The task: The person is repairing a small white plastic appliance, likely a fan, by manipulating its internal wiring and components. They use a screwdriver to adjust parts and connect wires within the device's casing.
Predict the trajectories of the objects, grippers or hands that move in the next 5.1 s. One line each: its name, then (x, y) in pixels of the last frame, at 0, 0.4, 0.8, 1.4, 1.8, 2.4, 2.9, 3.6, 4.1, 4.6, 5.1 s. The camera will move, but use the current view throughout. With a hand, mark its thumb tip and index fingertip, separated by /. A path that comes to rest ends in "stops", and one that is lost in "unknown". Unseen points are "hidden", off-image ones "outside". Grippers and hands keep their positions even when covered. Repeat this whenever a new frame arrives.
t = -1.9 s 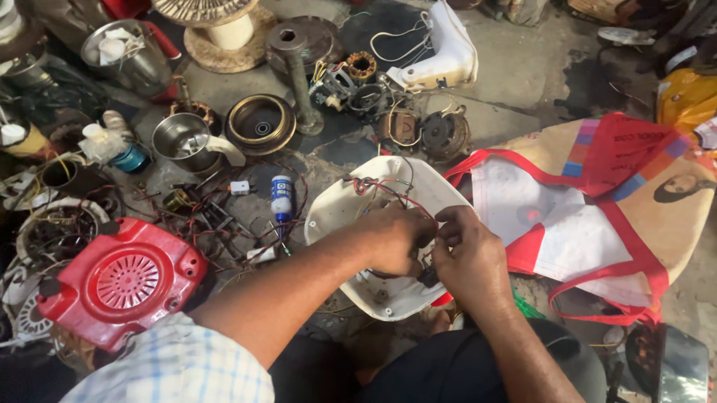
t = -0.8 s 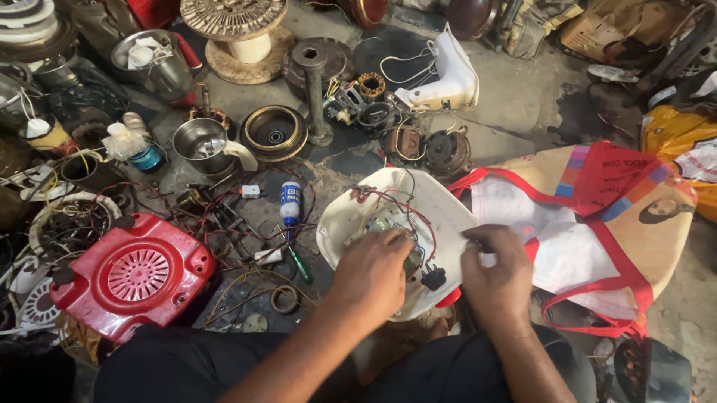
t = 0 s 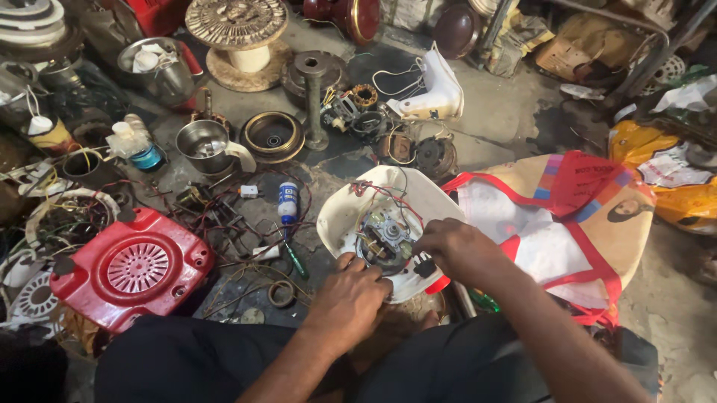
left hand: (379, 306)/(380, 299) (380, 305)/(377, 297) (379, 305)/(375, 298) (377, 305)/(375, 300) (375, 304)/(374, 300) (374, 301)/(375, 298) (374, 302)/(374, 297) (347, 286)/(348, 266) (397, 301)/(394, 292) (285, 264)/(275, 247) (310, 225)/(314, 208)
right hand: (433, 255)/(418, 251) (419, 248)/(414, 246) (426, 255)/(423, 249) (424, 257)/(418, 254) (420, 257)/(419, 254) (426, 277)/(412, 257) (423, 275)/(409, 258) (486, 262)/(504, 235) (507, 274)/(517, 252) (497, 341)/(504, 337) (479, 343)/(477, 339)

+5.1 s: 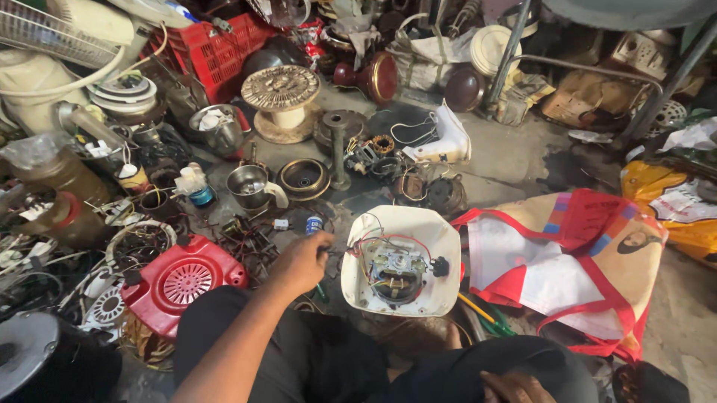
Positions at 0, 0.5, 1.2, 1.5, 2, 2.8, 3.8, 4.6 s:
white plastic appliance housing with motor and wiring: (401, 262) (401, 262) (401, 262) (410, 276) (409, 280) (399, 266) stops
left hand: (325, 253)/(329, 239) (321, 262)/(326, 253) (328, 238)/(327, 228) (353, 219)/(352, 211) (356, 213)/(355, 208) (354, 207)/(352, 210) (364, 233)/(359, 205) (379, 274)/(375, 268)
right hand: (489, 377)/(485, 372) (489, 372)/(492, 358) (472, 293)/(476, 282) (474, 277)/(477, 272) (473, 275)/(472, 272) (432, 247)/(435, 229) (355, 306)/(369, 311) (407, 288)/(410, 290)

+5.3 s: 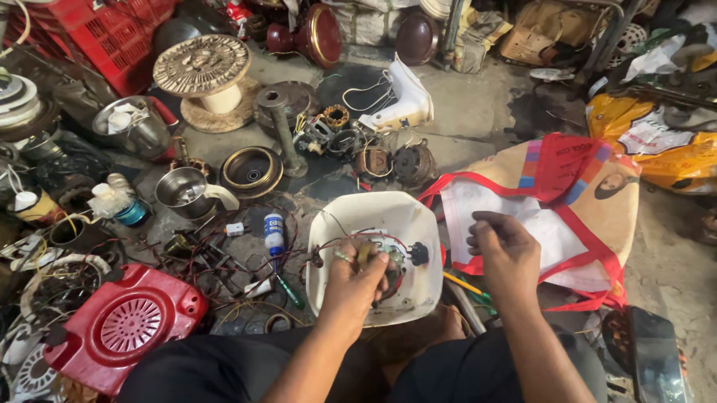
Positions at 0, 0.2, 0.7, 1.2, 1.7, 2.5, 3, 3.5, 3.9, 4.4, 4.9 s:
white plastic appliance housing with motor and wiring: (375, 259) (375, 259) (376, 259) (372, 262) (374, 261) (327, 259) (342, 258) (341, 259) (347, 258) (375, 258) (375, 259)
left hand: (383, 257)/(379, 256) (380, 248)/(380, 237) (386, 259)/(393, 251) (391, 253)/(398, 244) (386, 250)/(379, 239) (345, 267)/(339, 252) (349, 271)/(345, 254) (347, 273)/(343, 253) (365, 246)/(360, 237) (401, 234)/(396, 227) (400, 240)/(386, 234)
right hand: (482, 230)/(475, 224) (482, 235)/(474, 231) (454, 242)/(449, 240) (449, 248)/(443, 246) (451, 246)/(443, 248) (434, 246)/(421, 240) (445, 265)/(450, 245) (432, 273)/(435, 248) (445, 238)/(424, 237) (436, 237)/(420, 232) (432, 240)/(420, 235)

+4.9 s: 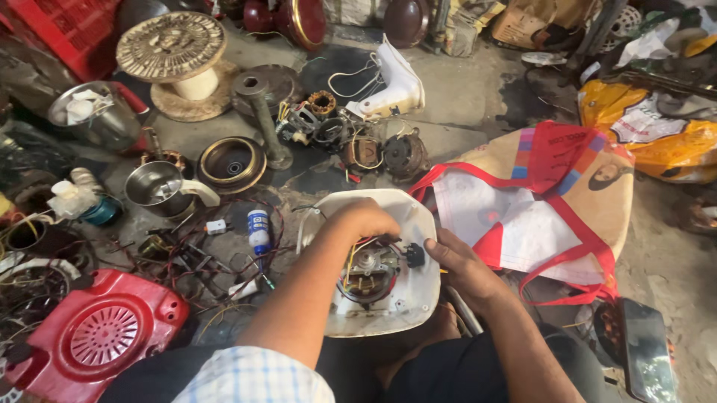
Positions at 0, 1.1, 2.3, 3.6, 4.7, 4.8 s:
left hand: (393, 237)/(377, 230) (399, 245)/(387, 237) (394, 244)/(381, 237) (390, 243)/(380, 232) (396, 252)/(398, 242) (396, 253)/(397, 242)

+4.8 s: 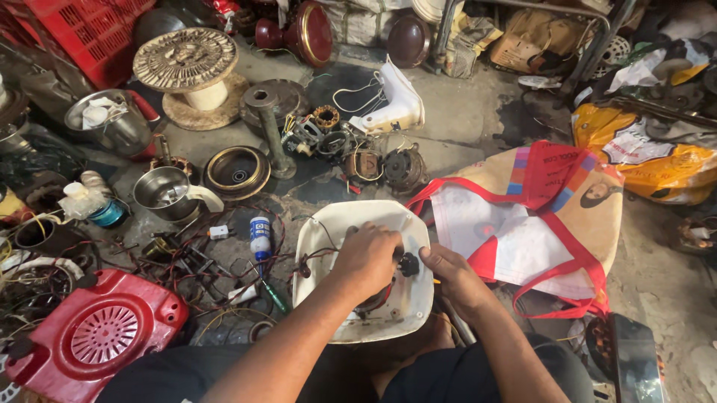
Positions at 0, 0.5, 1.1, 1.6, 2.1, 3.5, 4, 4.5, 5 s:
left hand: (393, 262)/(395, 251) (393, 263)/(397, 251) (354, 219)/(352, 214) (372, 230)/(371, 223) (340, 214)/(341, 205) (384, 256)/(386, 251) (385, 259)/(387, 252) (385, 258)/(387, 255) (395, 260)/(399, 254)

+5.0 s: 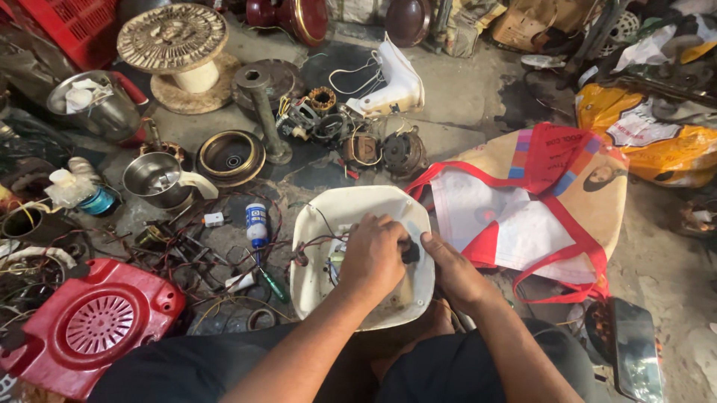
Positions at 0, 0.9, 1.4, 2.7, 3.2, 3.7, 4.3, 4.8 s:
left hand: (396, 249)/(400, 243) (373, 252)/(374, 244) (373, 266)/(371, 262) (382, 247)/(379, 243) (375, 254)/(381, 251) (376, 258)/(386, 250) (380, 256)/(386, 252) (389, 261)/(395, 253)
right hand: (426, 237)/(403, 235) (387, 267)/(393, 246) (392, 258)/(390, 252) (426, 237)/(414, 239) (427, 237)/(411, 245) (428, 238)/(408, 247) (435, 240)/(414, 235) (434, 242)/(412, 236)

